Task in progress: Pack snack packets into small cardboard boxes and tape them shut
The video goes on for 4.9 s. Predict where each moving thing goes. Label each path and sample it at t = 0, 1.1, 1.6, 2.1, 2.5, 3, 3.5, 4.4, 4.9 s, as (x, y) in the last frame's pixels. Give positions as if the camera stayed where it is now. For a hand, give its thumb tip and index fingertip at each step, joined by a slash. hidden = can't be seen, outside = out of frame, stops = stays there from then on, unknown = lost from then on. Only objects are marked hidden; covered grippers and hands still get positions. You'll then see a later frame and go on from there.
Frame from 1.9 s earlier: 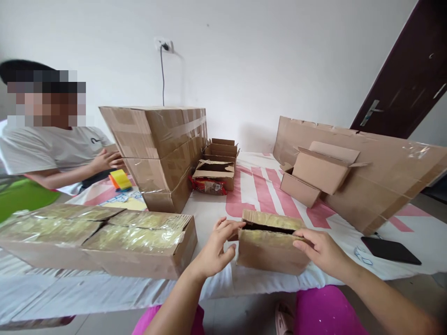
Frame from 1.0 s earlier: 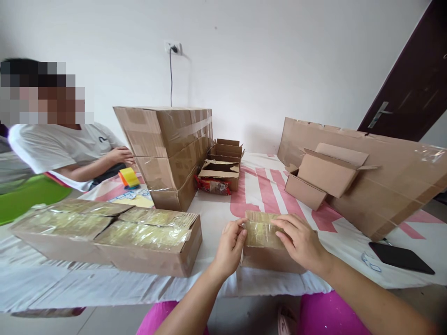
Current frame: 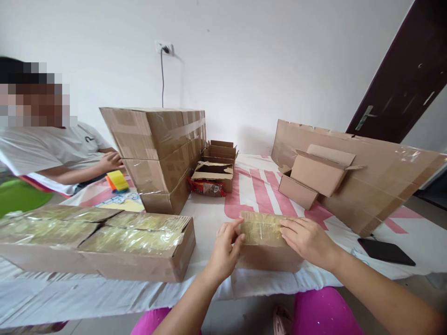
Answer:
left hand: (243, 234)/(244, 221) (251, 244)/(254, 232) stops
right hand: (286, 233)/(279, 234) (283, 230)/(283, 236) (284, 230)/(283, 232) (284, 231)/(283, 236) (283, 232)/(282, 237) (282, 224)/(278, 228) (295, 238)/(289, 229) (289, 228)/(283, 227) (283, 232)/(280, 235)

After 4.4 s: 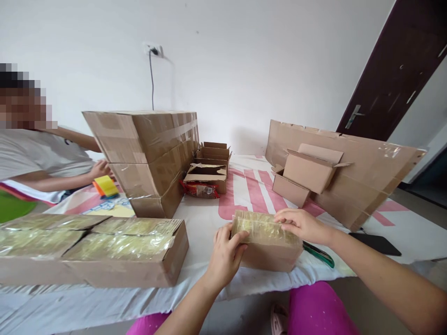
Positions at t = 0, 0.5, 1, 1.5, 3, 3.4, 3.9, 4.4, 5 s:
small taped cardboard box: (265, 241) (264, 241) (262, 237) (262, 237) (258, 232) (255, 230) (255, 229) (253, 230) (244, 228)
strip of yellowish clear tape: hidden hidden hidden hidden hidden hidden hidden (277, 210) (324, 218)
left hand: (241, 242)/(247, 234) (242, 242)/(247, 234) (240, 241)/(251, 234) (240, 242)/(251, 235) (236, 239)/(247, 231) (236, 238)/(247, 231) (237, 239)/(248, 231) (237, 239)/(248, 231) (229, 236)/(239, 227)
right hand: (280, 226)/(274, 225) (274, 230)/(272, 233) (274, 221)/(271, 224) (270, 222)/(269, 227) (269, 202)/(271, 205) (296, 192)/(298, 195) (273, 209)/(277, 212) (281, 210)/(281, 214) (324, 213)/(324, 219)

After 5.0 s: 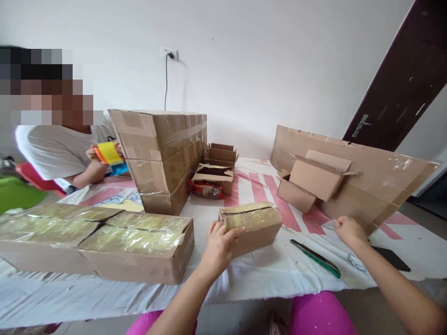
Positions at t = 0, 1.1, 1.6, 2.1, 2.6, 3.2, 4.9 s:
small taped cardboard box: (251, 229) (254, 225) (255, 230) (258, 246) (260, 234) (258, 228) (220, 205)
green and white snack packet: hidden hidden hidden hidden (251, 239) (248, 234) (275, 165)
strip of yellowish clear tape: (331, 225) (347, 278) (349, 278) hidden hidden hidden hidden
left hand: (235, 235)/(246, 228) (237, 234)/(233, 211) (243, 243)/(250, 237) (244, 266)/(249, 263) (242, 260)/(238, 249) (242, 254)/(238, 246) (268, 162)/(261, 157)
right hand: (331, 220)/(330, 226) (359, 296)/(349, 275) (343, 250)/(344, 251) (259, 257)/(252, 244) (277, 233)/(272, 205) (259, 235)/(252, 228) (285, 164)/(281, 161)

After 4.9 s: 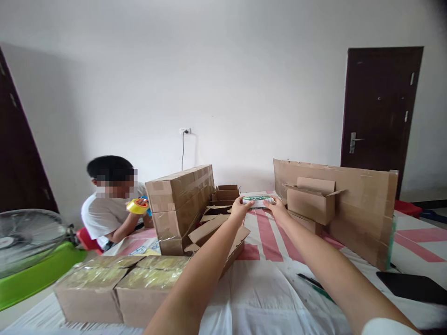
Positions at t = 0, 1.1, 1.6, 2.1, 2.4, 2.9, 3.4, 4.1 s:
small taped cardboard box: (218, 242) (216, 233) (214, 231) (214, 231) (214, 231) (214, 231) (214, 231) (214, 216)
green and white snack packet: (257, 200) (258, 277) (247, 283) (209, 257) (213, 255) (212, 256) (206, 252) (209, 235)
left hand: (253, 198)/(249, 194) (220, 249)/(215, 248) (234, 278)/(232, 266) (229, 277)/(222, 262) (231, 277)/(224, 264) (230, 278)/(221, 266) (226, 273)/(220, 261) (227, 290)/(225, 274)
right hand: (265, 198)/(265, 195) (265, 273)/(268, 264) (257, 290)/(256, 274) unknown

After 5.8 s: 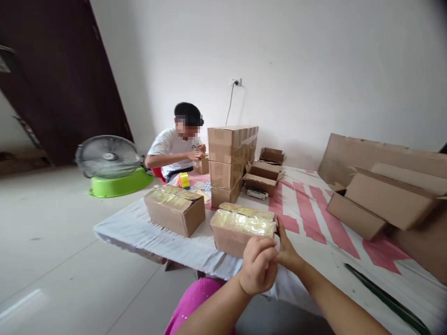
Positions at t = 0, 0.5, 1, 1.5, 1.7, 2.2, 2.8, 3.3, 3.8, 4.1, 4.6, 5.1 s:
small taped cardboard box: (243, 231) (322, 258) (322, 257) (324, 260) (322, 261) (317, 259) (317, 259) (319, 257) stops
green and black utility knife: (386, 298) (386, 298) (386, 298) (386, 298) (377, 291) (333, 230) (324, 239) (352, 250) (354, 248) (376, 263) (396, 271) (371, 294)
left hand: (272, 258)/(280, 252) (281, 235)/(276, 233) (284, 239)/(278, 231) (287, 245)/(290, 241) (287, 244)/(289, 240) (284, 243)/(281, 225) (291, 250)/(290, 240) (293, 252)/(289, 241) (294, 252)/(289, 240) (295, 254)/(288, 242) (283, 242)/(282, 229) (285, 248)/(284, 229)
right hand: (273, 256)/(288, 217) (366, 274)/(347, 244) (343, 248)/(339, 250) (367, 251)/(357, 241) (373, 290)/(366, 275) (340, 239)/(331, 221) (349, 243)/(329, 237) (386, 256)/(357, 250) (390, 252)/(358, 243) (410, 266)/(373, 254) (393, 274)/(384, 266) (370, 289)/(366, 281)

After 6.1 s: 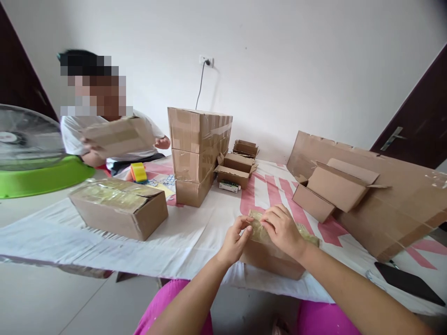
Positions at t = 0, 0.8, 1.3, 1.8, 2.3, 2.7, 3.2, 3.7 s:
small taped cardboard box: (278, 246) (280, 247) (280, 250) (282, 246) (285, 248) (288, 251) (277, 237) (275, 236)
left hand: (251, 227)/(252, 223) (251, 225)/(254, 221) (254, 229)/(257, 223) (255, 229)/(257, 222) (260, 233)/(262, 227) (259, 233)/(262, 227) (251, 223)/(249, 213) (254, 227)/(250, 215)
right hand: (264, 219)/(261, 224) (262, 226)/(260, 232) (278, 240)/(276, 247) (267, 238)/(261, 237) (287, 246)/(279, 253) (310, 248)/(299, 256) (372, 256)/(377, 254) (309, 233)/(307, 221)

